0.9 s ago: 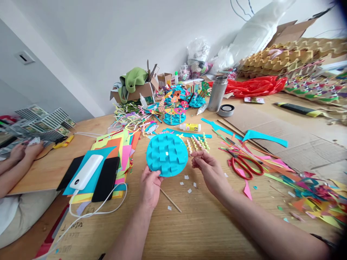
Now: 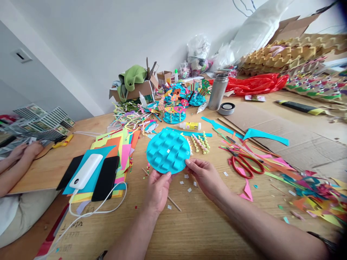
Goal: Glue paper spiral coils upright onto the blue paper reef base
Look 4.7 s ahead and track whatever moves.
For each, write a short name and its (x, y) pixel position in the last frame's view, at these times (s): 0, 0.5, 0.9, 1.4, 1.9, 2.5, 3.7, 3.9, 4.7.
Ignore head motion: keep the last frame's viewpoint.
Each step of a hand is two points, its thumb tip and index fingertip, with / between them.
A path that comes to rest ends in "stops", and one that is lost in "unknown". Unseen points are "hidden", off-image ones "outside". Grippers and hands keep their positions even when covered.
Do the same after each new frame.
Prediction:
blue woven paper disc: (168, 152) (160, 152) (173, 158) (176, 159) (176, 159) (177, 160) (179, 160) (179, 161) (166, 153)
small white paper square: (168, 151) (160, 151) (174, 157) (178, 159) (179, 159) (180, 160) (180, 160) (179, 162) hidden
left hand: (172, 171)/(169, 160) (163, 168)/(158, 160) (173, 174)/(170, 164) (176, 175)/(174, 165) (176, 175)/(175, 166) (176, 176)/(175, 165) (179, 176)/(176, 166) (179, 177)/(176, 167) (168, 169)/(163, 160)
right hand: (186, 160)/(185, 167) (190, 157)/(191, 152) (189, 163)/(185, 162) (186, 166)/(182, 165) unknown

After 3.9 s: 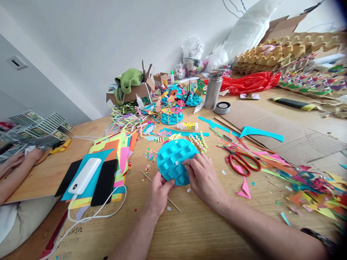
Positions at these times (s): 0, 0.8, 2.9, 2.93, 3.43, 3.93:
blue woven paper disc: (177, 162) (164, 154) (143, 151) (143, 150) (147, 151) (145, 150)
left hand: (177, 178)/(174, 168) (165, 171)/(161, 162) (147, 165)/(141, 155) (147, 165)/(142, 155) (150, 165)/(144, 156) (148, 166)/(143, 159)

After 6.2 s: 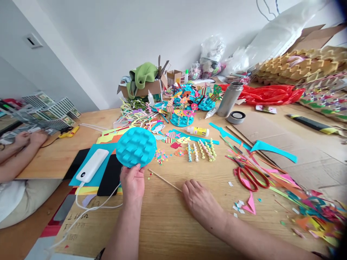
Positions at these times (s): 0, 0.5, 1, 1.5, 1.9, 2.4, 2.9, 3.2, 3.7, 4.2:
blue woven paper disc: (136, 148) (138, 148) (138, 148) (148, 150) (148, 150) (176, 166) (182, 171) (182, 170) (194, 187) (205, 222)
thin wooden stick: (165, 181) (173, 175) (170, 172) (171, 166) (166, 164) (168, 164) stops
left hand: (141, 163)/(135, 155) (142, 163)/(136, 155) (141, 163)/(136, 156) (149, 164)/(144, 159) (150, 164)/(145, 159) (168, 176)/(169, 169) (173, 183)/(174, 173) (172, 182)/(173, 176) (153, 168)/(175, 176) (181, 191)/(185, 192)
right hand: (187, 193)/(186, 197) (194, 191)/(192, 196) (189, 188)/(189, 193) (180, 166)/(184, 173) (173, 185)/(168, 180) (203, 155)/(198, 160) (203, 166)/(201, 167) (204, 165)/(202, 165) (210, 164)/(206, 165) (185, 183)/(186, 185)

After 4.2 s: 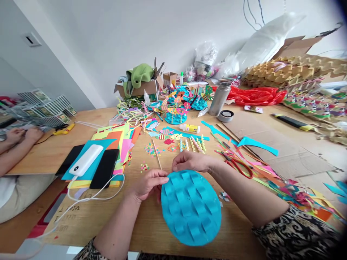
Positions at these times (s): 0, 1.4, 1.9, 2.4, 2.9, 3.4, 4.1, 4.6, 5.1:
blue woven paper disc: (191, 207) (187, 181) stops
pale pink paper spiral coil: (198, 144) (198, 144) (198, 144) (198, 144) (200, 146) (190, 150) (184, 162) (192, 167) (194, 168)
left hand: (170, 180)/(174, 182) (167, 171)/(165, 183) (168, 173)/(165, 186) (168, 171)/(167, 178) (167, 171)/(168, 175) (184, 163)/(184, 158) (186, 160)/(186, 160) (197, 171)/(194, 169) (199, 174)/(197, 174)
right hand: (173, 172)/(175, 175) (202, 163)/(204, 166) (203, 158)/(203, 162) (202, 148)/(203, 151) (203, 147)/(203, 150) (195, 155)/(195, 157) (192, 160)/(188, 160) (194, 165)/(193, 163) (197, 161)/(199, 163)

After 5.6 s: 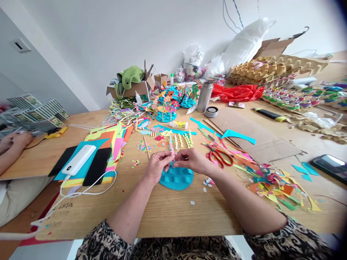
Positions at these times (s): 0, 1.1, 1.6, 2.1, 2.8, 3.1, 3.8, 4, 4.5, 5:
pale pink paper spiral coil: (171, 154) (182, 173) (183, 176) (184, 176) (184, 179) (184, 179) (186, 179) stops
left hand: (175, 156)/(176, 154) (185, 170)/(183, 168) (187, 176)/(186, 174) (189, 176)/(186, 175) (187, 178)/(186, 177) (187, 179)/(186, 178) (189, 183)/(187, 182) (191, 185)/(188, 180) (193, 184)/(188, 183) (193, 184)/(188, 183)
right hand: (173, 167)/(175, 164) (181, 182)/(181, 183) (183, 184)/(184, 185) (184, 186)/(183, 184) (183, 185)/(183, 187) stops

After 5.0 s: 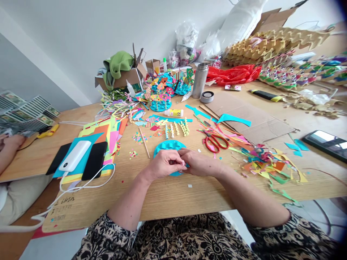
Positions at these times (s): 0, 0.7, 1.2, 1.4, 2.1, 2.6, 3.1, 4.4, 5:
left hand: (189, 169)/(185, 169) (187, 173)/(183, 169) (182, 172)/(181, 172) (181, 171)/(181, 172) (179, 170)/(181, 174) stops

